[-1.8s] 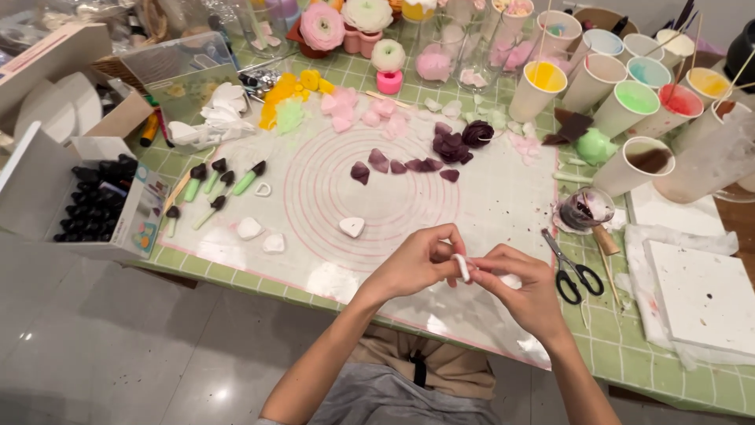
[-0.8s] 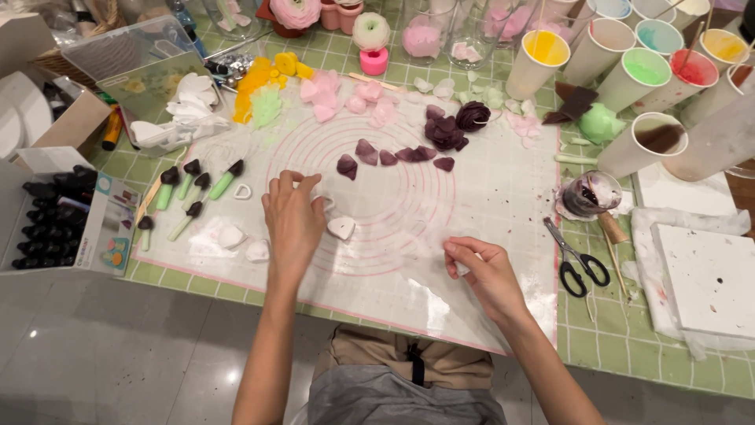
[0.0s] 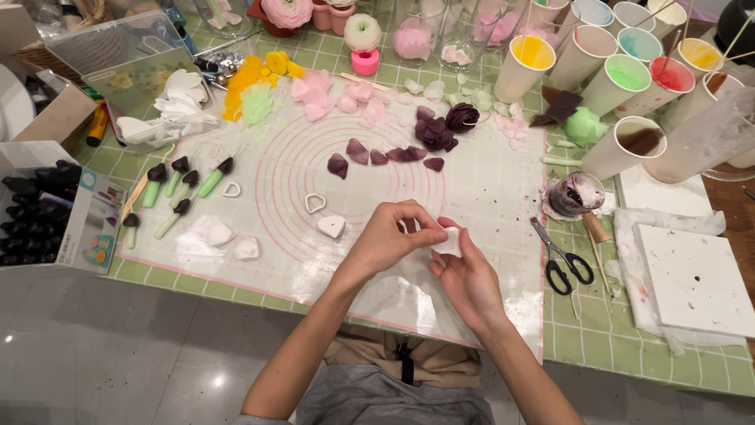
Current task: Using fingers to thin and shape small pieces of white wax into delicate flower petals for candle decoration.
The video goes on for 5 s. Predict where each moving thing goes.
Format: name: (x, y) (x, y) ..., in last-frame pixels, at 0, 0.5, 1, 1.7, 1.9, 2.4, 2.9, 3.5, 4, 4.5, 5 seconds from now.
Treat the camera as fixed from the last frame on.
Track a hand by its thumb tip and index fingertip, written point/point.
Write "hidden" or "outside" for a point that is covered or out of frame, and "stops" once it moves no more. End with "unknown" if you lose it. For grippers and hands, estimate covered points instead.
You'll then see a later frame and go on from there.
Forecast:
white concave petal mold half: (448, 242) (437, 244) (426, 250) (430, 240) (427, 245) (433, 244) (437, 253) (432, 251) (437, 246) (453, 245) (457, 259)
white chunky petal mold half: (332, 226) (332, 226) (332, 226) (350, 225) (418, 238) (429, 239) (437, 248) (432, 247) (429, 242) (339, 238) (333, 234)
thin translucent wax petal: (447, 238) hidden hidden hidden hidden hidden hidden hidden hidden (453, 243) (454, 255)
left hand: (441, 237)/(435, 238) (438, 239)/(429, 235) (429, 243)/(418, 231) (352, 237)/(350, 214) (418, 253)/(417, 225) (427, 253)/(431, 227) (433, 252)/(437, 239) (426, 248)/(433, 238) (426, 237)/(416, 214) (336, 229)/(332, 225) (443, 256)/(448, 240)
right hand: (468, 230)/(436, 222) (452, 238)/(427, 223) (442, 241)/(417, 230) (453, 232)/(423, 222) (450, 233)/(420, 222) (443, 237)/(422, 224) (445, 251)/(432, 244) (438, 247)/(430, 243) (447, 243)/(434, 222) (477, 239)/(448, 229) (478, 256)/(451, 253)

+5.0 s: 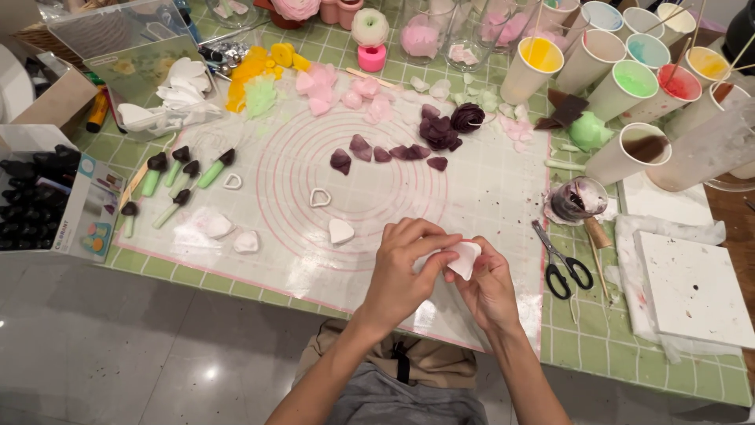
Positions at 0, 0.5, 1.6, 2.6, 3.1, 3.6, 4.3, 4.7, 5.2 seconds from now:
white concave petal mold half: (465, 259) (467, 263) (485, 261) (483, 262) (485, 261) (482, 262) (480, 263) (476, 265) (467, 261)
thin translucent wax petal: (464, 255) (448, 242) (452, 241) (454, 237) (459, 235) (453, 238) (456, 236) (447, 233) (446, 238)
left hand: (453, 255)/(459, 239) (438, 240)/(435, 239) (441, 244)/(442, 238) (434, 232)/(414, 222) (413, 222)/(401, 213) (440, 238)/(424, 220) (409, 227)/(399, 221) (435, 232)/(424, 212) (436, 237)/(433, 214)
right hand: (486, 256)/(459, 253) (486, 250)/(460, 250) (460, 247)/(457, 243) (460, 246)/(456, 243) (463, 246)/(457, 243) (458, 247)/(454, 244) (456, 248)/(450, 245) (455, 251)/(450, 236) (445, 249)/(438, 255)

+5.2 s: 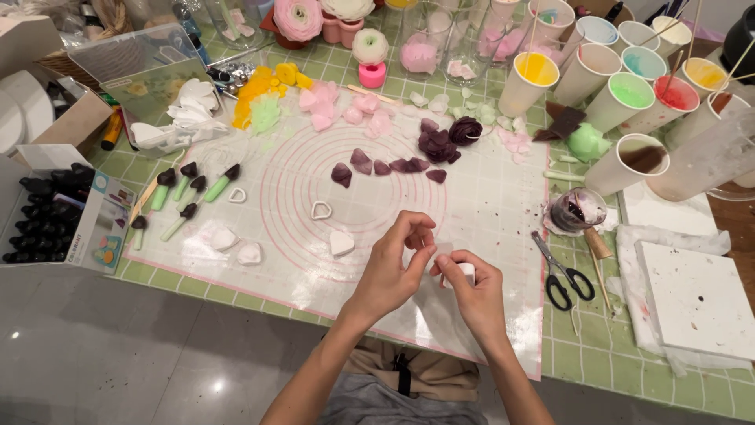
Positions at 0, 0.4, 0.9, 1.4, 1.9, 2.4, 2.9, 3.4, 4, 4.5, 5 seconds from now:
white concave petal mold half: (465, 272) (477, 267) (471, 267) (559, 269) (519, 276) (509, 277) (509, 276) (510, 276) (518, 272) (509, 279) (550, 268)
thin translucent wax petal: (444, 249) (471, 239) (464, 242) (450, 240) (471, 261) (470, 275) (470, 275) (472, 271) (465, 279) (470, 276) (458, 259)
left hand: (433, 248)/(429, 225) (407, 215)/(404, 204) (451, 245)/(450, 242) (441, 239)/(443, 232) (464, 262)/(468, 228) (463, 275)/(477, 234) (463, 276)/(479, 234) (464, 274)/(477, 235) (459, 277)/(475, 236) (462, 276)/(479, 240) (451, 266)/(462, 240)
right hand: (444, 259)/(437, 266) (465, 249)/(453, 258) (461, 250)/(448, 256) (534, 247)/(536, 232) (486, 268)/(480, 259) (481, 277)/(480, 276) (484, 277)/(479, 274) (484, 276)/(480, 270) (500, 272)/(497, 275) (481, 278)/(477, 275) (527, 260)/(520, 264)

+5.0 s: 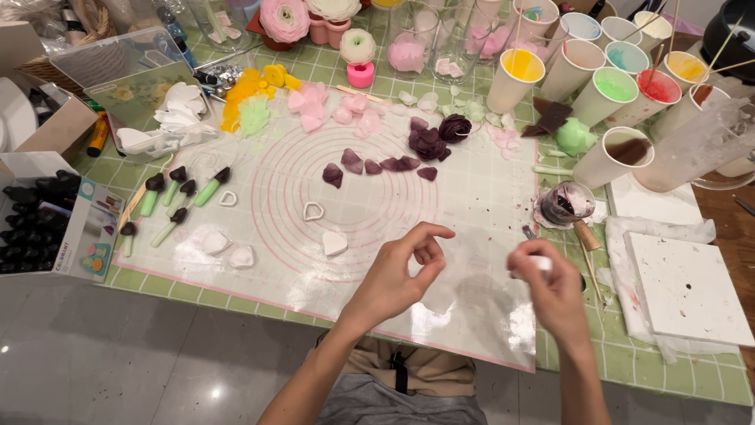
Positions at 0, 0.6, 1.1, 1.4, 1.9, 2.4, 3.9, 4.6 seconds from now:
white concave petal mold half: (539, 263) (554, 269) (516, 280) (518, 290) (605, 285) (514, 276) (539, 284) (543, 293)
thin translucent wax petal: (448, 257) (454, 254) (474, 279) (473, 299) (467, 270) (460, 261) hidden hidden
left hand: (442, 264)/(452, 238) (449, 253)/(447, 220) (468, 276)/(481, 236) (465, 294)/(490, 246) (460, 274)/(474, 253) (453, 258)/(450, 248) (380, 130)/(379, 130) (324, 272)/(329, 242)
right hand: (517, 256)/(510, 260) (527, 252)/(528, 249) (486, 279)/(483, 278) (486, 296)/(486, 300) (582, 267)/(575, 277) (528, 262)/(507, 256) (555, 266)/(542, 267) (542, 267)/(531, 256)

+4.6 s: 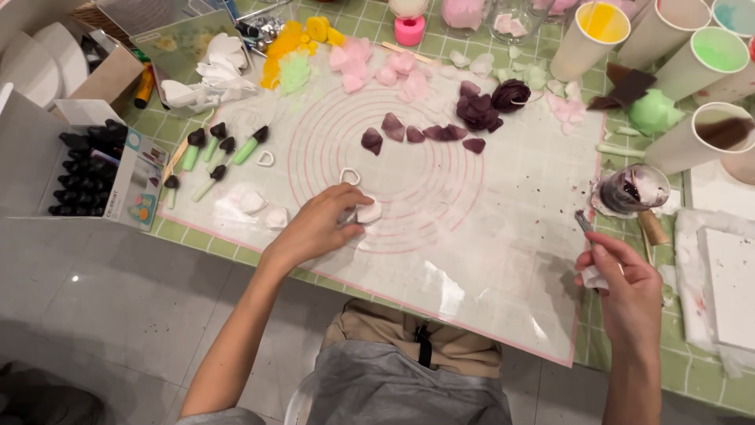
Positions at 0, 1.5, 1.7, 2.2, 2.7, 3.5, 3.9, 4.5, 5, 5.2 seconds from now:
white petal-shaped ring cutter: (350, 177) (449, 239) (450, 238) (451, 238) (451, 243) (458, 251) stops
white concave petal mold half: (596, 277) (490, 256) hidden hidden hidden hidden hidden (484, 269) (477, 267) (475, 267)
left hand: (360, 232)/(368, 201) (450, 264)/(451, 236) (452, 266)/(450, 232) (449, 259)/(451, 235) (452, 262)/(449, 240) (448, 260)/(460, 243) (440, 264)/(456, 247) (429, 262)/(462, 244) (429, 258)/(456, 243) (428, 261)/(456, 246)
right hand: (598, 249)/(588, 236) (457, 257)/(460, 240) (459, 257)/(459, 244) (456, 258)/(460, 250) (457, 263)/(462, 258) (458, 270)/(463, 229) (455, 268)/(461, 237) (449, 273)/(459, 258) (449, 266)/(454, 260) (449, 265)/(462, 269)

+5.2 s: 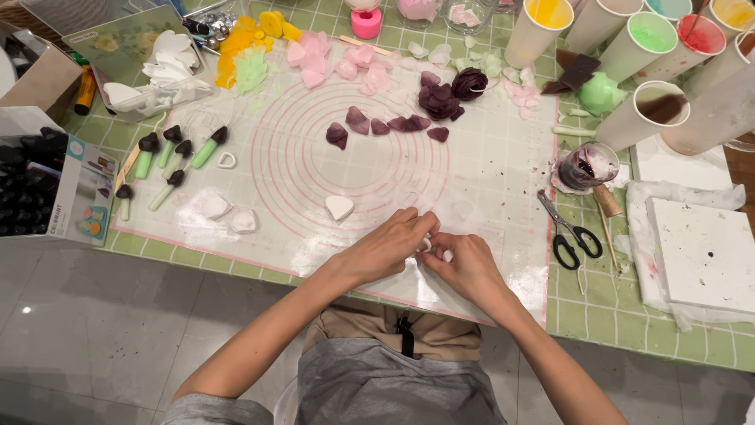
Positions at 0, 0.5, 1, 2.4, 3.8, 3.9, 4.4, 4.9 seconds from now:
white petal-shaped ring cutter: (426, 244) (416, 244) (418, 242) (422, 241) (334, 244) stops
white concave petal mold half: (447, 255) (448, 260) (446, 258) (473, 256) (443, 273) (441, 272) (438, 270) (430, 242)
thin translucent wax piece: hidden hidden hidden (432, 242) (411, 240) (411, 236) (410, 234) (424, 239)
left hand: (401, 254)/(427, 236) (409, 243)/(418, 229) (407, 245)/(426, 230) (423, 241)/(424, 229) (406, 233)/(405, 237) (402, 225)/(398, 231) (405, 229)/(391, 199) (419, 241)/(410, 198)
right hand: (422, 256)/(436, 259) (419, 262)/(422, 248) (421, 255)/(425, 249) (439, 256)/(435, 223) (429, 244)/(420, 248) (428, 243)/(418, 246) (430, 239)/(417, 240) (449, 228)/(429, 213)

